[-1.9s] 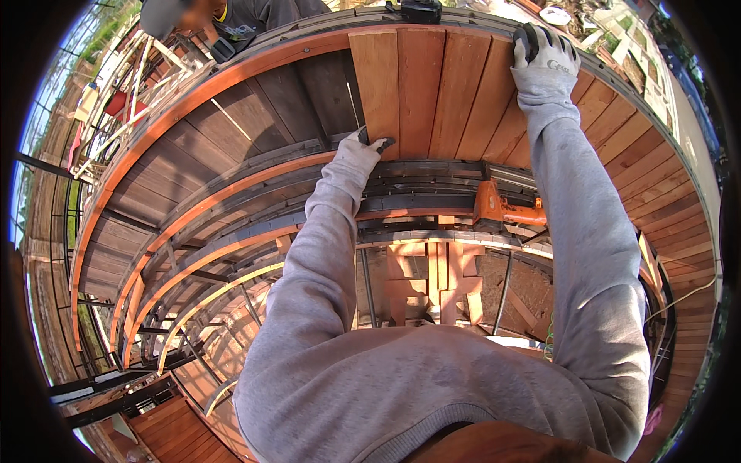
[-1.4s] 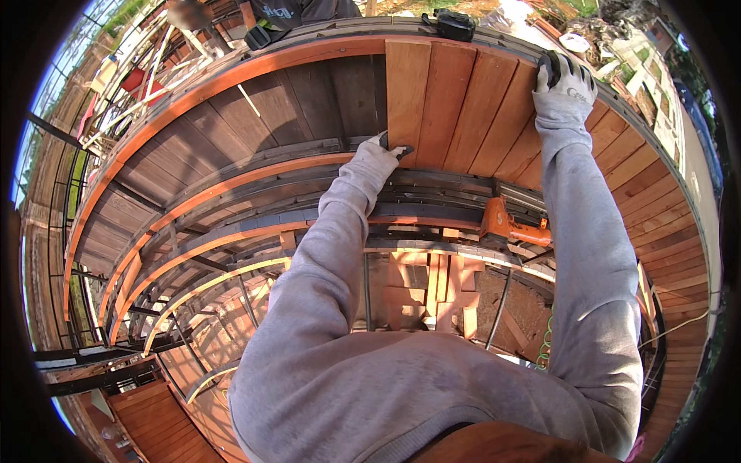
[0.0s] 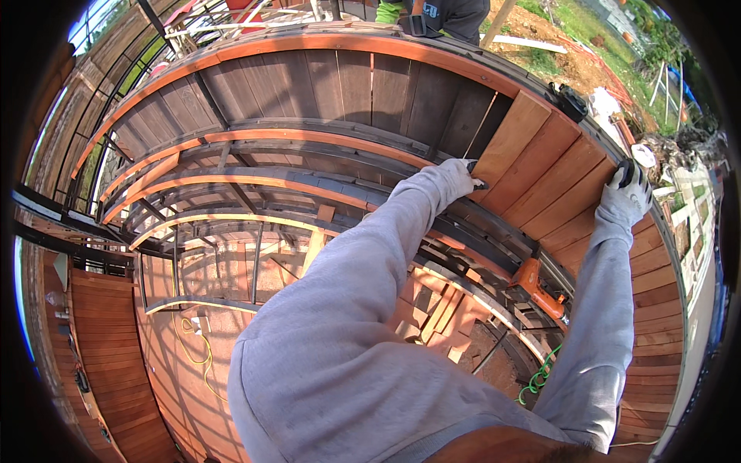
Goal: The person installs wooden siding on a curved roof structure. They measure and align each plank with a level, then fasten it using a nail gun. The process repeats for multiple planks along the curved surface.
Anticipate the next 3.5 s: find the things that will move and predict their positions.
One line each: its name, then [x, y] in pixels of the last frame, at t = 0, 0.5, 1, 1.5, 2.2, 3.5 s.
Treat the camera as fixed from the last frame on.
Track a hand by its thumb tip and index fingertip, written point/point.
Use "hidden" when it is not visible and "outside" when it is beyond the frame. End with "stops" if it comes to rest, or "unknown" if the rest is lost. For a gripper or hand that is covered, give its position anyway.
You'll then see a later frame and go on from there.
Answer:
light brown wooden plank: [507, 144] [504, 144] [494, 141] [484, 135] [489, 140] [487, 153]
left hand: [482, 185]/[481, 169] [484, 183]/[484, 167] [477, 180]/[480, 166] [470, 177]/[472, 168] [479, 180]/[477, 168] [471, 161]/[462, 157]

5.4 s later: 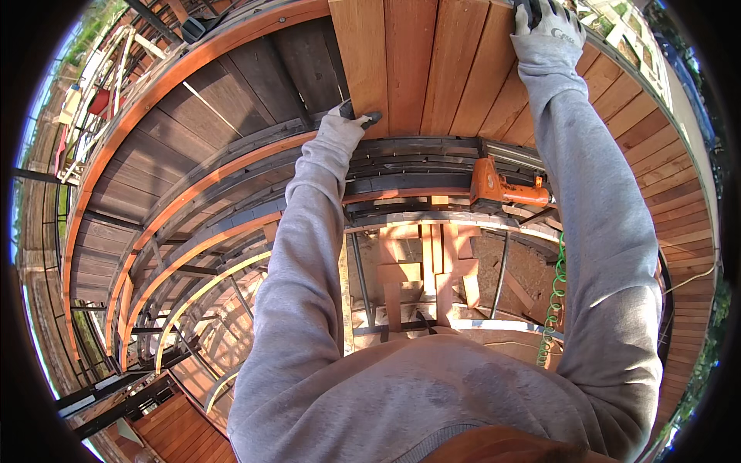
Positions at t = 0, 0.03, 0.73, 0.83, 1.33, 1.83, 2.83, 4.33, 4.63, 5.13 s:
light brown wooden plank: [362, 64] [363, 64] [375, 62] [375, 61] [374, 62] [375, 65] [370, 66] [382, 60] [378, 65] [402, 63]
left hand: [366, 117]/[368, 104] [365, 116]/[367, 103] [372, 114]/[371, 103] [375, 113]/[370, 102] [373, 115]/[373, 104] [372, 115]/[372, 105] [373, 112]/[373, 104] [384, 110]/[375, 98] [310, 172]/[291, 157] [320, 320]/[299, 320]
right hand: [529, 1]/outside [527, 1]/outside [521, 11]/outside [520, 9]/outside [521, 14]/outside [521, 13]/outside [528, 8]/outside [392, 43]/outside [399, 39]/outside [426, 19]/outside

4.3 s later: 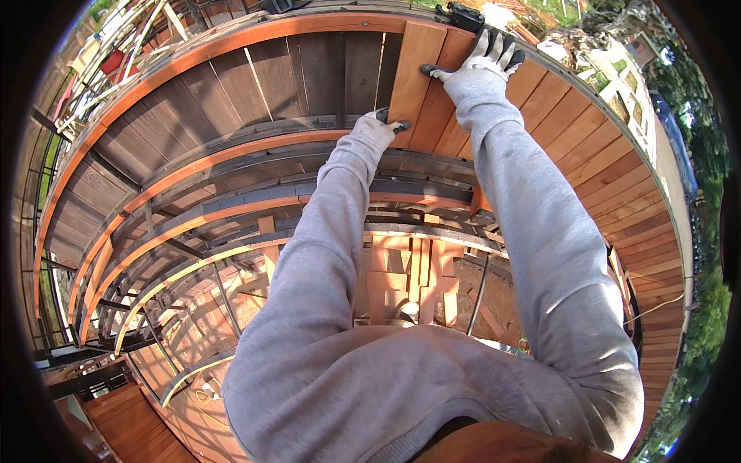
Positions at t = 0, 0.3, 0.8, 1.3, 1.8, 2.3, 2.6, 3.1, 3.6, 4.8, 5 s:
yellow spirit level: hidden hidden [333, 285] [344, 260] [315, 307] [325, 33] [377, 10] outside outside outside [386, 0]
light brown wooden plank: [413, 81] [412, 84] [426, 87] [432, 92] [407, 86] [409, 84] [410, 83] hidden hidden [409, 84] [409, 84]
left hand: [401, 125]/[394, 114] [329, 167]/[315, 150] [301, 322]/[280, 320] [342, 309]/[333, 304] [322, 375]/[318, 367] [343, 108]/[332, 84] [388, 57]/[376, 37] [387, 62]/[381, 54] [392, 80]/[384, 68] [391, 125]/[382, 112] [392, 121]/[384, 109]
right hand: [430, 68]/[488, 29] [435, 67]/[488, 27] [456, 54]/[503, 22] [465, 56]/[508, 25] [427, 67]/[483, 28] unknown

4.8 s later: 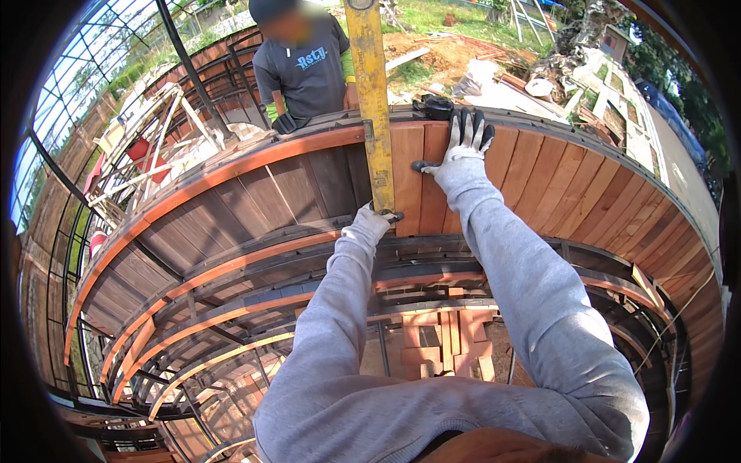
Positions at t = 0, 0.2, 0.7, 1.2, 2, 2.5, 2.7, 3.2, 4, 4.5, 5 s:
yellow spirit level: [373, 98] [375, 99] [378, 140] [380, 146] [375, 110] [376, 109] [377, 108] [375, 111] [370, 125] [371, 111] [376, 113]

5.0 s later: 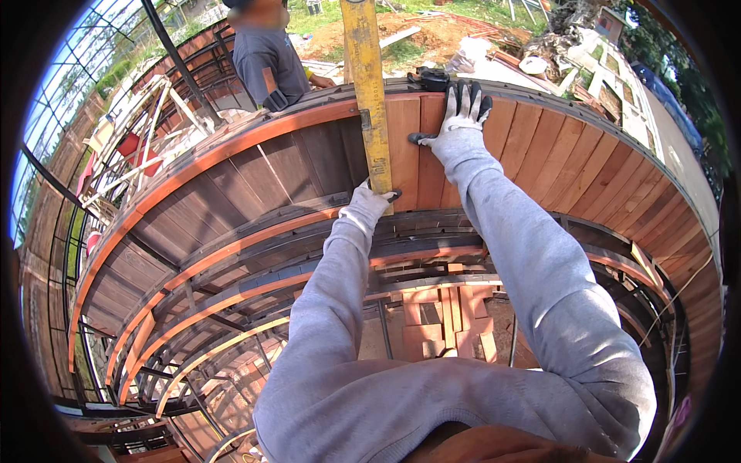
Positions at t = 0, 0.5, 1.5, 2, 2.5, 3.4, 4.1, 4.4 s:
yellow spirit level: [369, 90] [373, 109] [370, 386] [352, 346] [344, 326] hidden hidden hidden
light brown wooden plank: [403, 153] [404, 152] [412, 157] [420, 144] [423, 149] [405, 150] [399, 154] [397, 154]
left hand: [396, 193]/[387, 180] [391, 155]/[371, 139] [389, 432]/[369, 428] [377, 385]/[351, 383] [364, 364]/[347, 364] [398, 201]/[389, 188] [396, 204]/[386, 195] [396, 204]/[386, 196]
right hand: [415, 138]/[455, 85] [418, 137]/[452, 85] [424, 117]/[454, 74] [437, 115]/[467, 70] [444, 118]/[468, 70] [417, 136]/[456, 84] [415, 138]/[451, 88] unknown

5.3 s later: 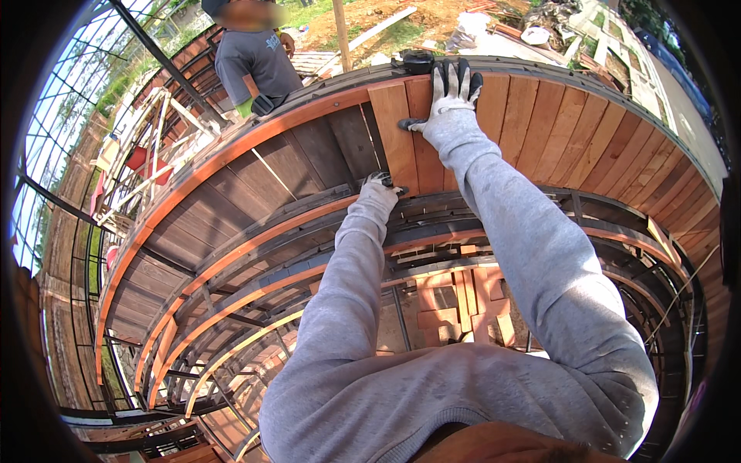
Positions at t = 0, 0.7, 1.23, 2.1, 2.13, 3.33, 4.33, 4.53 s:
orange nail gun: [512, 223] [512, 223] [512, 223] [512, 208] [514, 204] [426, 133] [438, 238] [433, 238]
light brown wooden plank: [395, 137] [395, 137] [387, 137] [403, 139] [401, 136] [411, 135] [393, 137] [407, 137]
left hand: [398, 190]/[386, 182] [401, 189]/[386, 180] [394, 188]/[382, 184] [406, 189]/[394, 180] [407, 188]/[393, 179] [410, 187]/[399, 176] [397, 185]/[390, 177] [364, 212]/[357, 209]

